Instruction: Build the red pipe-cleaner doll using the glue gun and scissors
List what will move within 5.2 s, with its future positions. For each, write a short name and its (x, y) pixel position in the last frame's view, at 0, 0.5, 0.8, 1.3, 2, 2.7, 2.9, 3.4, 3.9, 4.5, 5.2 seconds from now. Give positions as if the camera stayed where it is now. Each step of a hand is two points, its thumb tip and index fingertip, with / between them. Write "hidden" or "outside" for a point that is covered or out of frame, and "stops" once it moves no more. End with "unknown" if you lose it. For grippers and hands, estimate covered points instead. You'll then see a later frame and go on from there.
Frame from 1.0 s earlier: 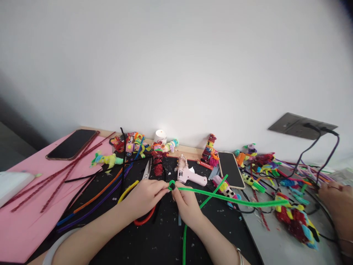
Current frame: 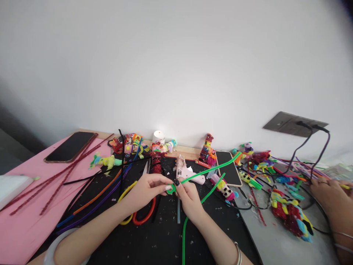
green pipe cleaner with looped end: (203, 172) (196, 163) (195, 163) (186, 159) (166, 190) (164, 199) (164, 201) (169, 200) (180, 200) (172, 186) (167, 185)
left hand: (170, 187)/(173, 185) (171, 191)/(172, 185) (172, 192)/(170, 187) (174, 195)/(167, 204) (167, 192)/(162, 198) (161, 203)/(155, 205) (161, 203)/(156, 207) (165, 202)/(160, 206) (170, 202)/(162, 207) (168, 186)/(161, 191) (169, 188)/(164, 195)
right hand: (177, 182)/(178, 195) (175, 182)/(174, 192) (172, 185)/(171, 195) (172, 185)/(175, 198) (172, 194)/(166, 185) (162, 210)/(163, 197) (163, 213)/(163, 200) (169, 203)/(167, 204) (172, 194)/(177, 207) (174, 190)/(169, 183) (174, 187)/(167, 187)

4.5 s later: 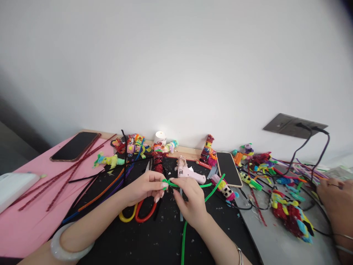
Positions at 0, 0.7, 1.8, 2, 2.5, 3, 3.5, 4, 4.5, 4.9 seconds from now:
green pipe cleaner with looped end: (174, 185) (169, 185) (172, 187) (167, 188) (167, 188) (167, 190) (168, 186) (167, 189) (167, 187) (167, 186)
left hand: (170, 185)/(163, 190) (171, 187)/(166, 194) (168, 187)/(162, 192) (168, 190)/(162, 194) (166, 189)/(162, 193) (166, 192)/(162, 195) (168, 189)/(162, 193) (170, 191)/(162, 197) (170, 190)/(165, 196) (171, 189)/(166, 197)
right hand: (176, 189)/(171, 182) (176, 186)/(169, 186) (174, 189)/(166, 184) (173, 190)/(166, 188) (173, 191)/(167, 189) (173, 193)/(166, 191) (173, 191)/(171, 196) (173, 194)/(167, 198) (173, 192)/(168, 199) (174, 190)/(170, 200)

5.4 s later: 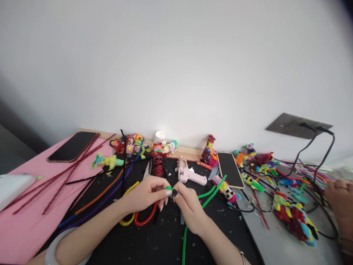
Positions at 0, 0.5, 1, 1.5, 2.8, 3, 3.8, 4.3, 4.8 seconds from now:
left hand: (172, 191)/(168, 199) (170, 191)/(167, 201) (169, 188)/(169, 195) (168, 190)/(170, 196) (173, 183)/(165, 195) stops
right hand: (174, 191)/(174, 202) (175, 190)/(178, 200) (179, 187)/(176, 199) (175, 188)/(177, 198) (177, 190)/(171, 190) (177, 190)/(171, 190) (180, 187)/(167, 195) (177, 192)/(172, 190) (176, 192)/(173, 195)

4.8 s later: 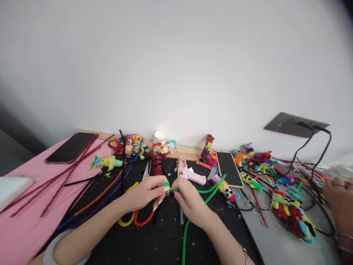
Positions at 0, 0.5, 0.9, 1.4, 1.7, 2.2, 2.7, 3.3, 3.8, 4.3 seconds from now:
green pipe cleaner with looped end: (174, 190) (175, 191) (176, 191) (179, 191) (180, 192) (179, 190) (180, 191) (179, 191) (179, 190) (168, 185)

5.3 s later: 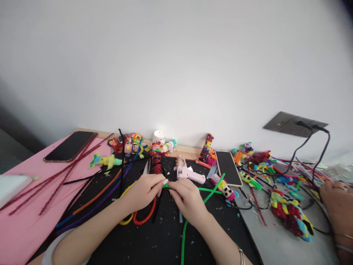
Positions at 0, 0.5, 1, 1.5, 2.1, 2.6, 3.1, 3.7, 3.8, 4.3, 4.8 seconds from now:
green pipe cleaner with looped end: (168, 186) (171, 177) (175, 197) (160, 168) (163, 171) (148, 221) (160, 207) (174, 193) (174, 194) (180, 174) (220, 217)
plain green pipe cleaner: (206, 200) (206, 200) (206, 200) (168, 186) (216, 147) (149, 154) (110, 163) stops
left hand: (165, 180)/(160, 194) (156, 161)/(155, 166) (152, 157)/(151, 158) (136, 147)/(134, 149) (136, 149)/(135, 147) (166, 185)/(165, 184) unknown
right hand: (172, 189)/(165, 185) (179, 184)/(172, 175) (172, 200)/(164, 181) (192, 198)/(185, 185) (217, 161)/(217, 161) (145, 153)/(151, 150) (157, 165)/(142, 157) (180, 187)/(165, 194) (177, 187)/(164, 194) (186, 173)/(180, 167) (170, 185)/(170, 189)

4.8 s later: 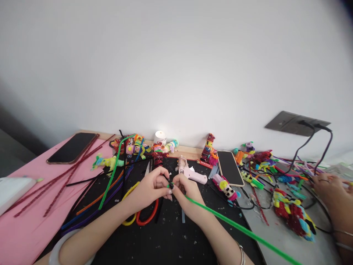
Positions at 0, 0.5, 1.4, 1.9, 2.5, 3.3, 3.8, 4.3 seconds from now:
green pipe cleaner with looped end: (223, 218) (233, 216) (233, 210) (239, 222) (224, 209) (214, 220) stops
left hand: (173, 190)/(168, 180) (172, 192)/(171, 194) (172, 194)/(166, 197) (170, 189)/(168, 193) (170, 183)/(165, 194) (171, 184)/(164, 196) (172, 183)/(167, 197) (172, 184)/(167, 196)
right hand: (172, 186)/(173, 190) (175, 187)/(169, 189) (176, 183)/(171, 193) (177, 185)/(172, 193) (172, 188)/(176, 202) (173, 190)/(171, 203) (176, 187)/(172, 200) unknown

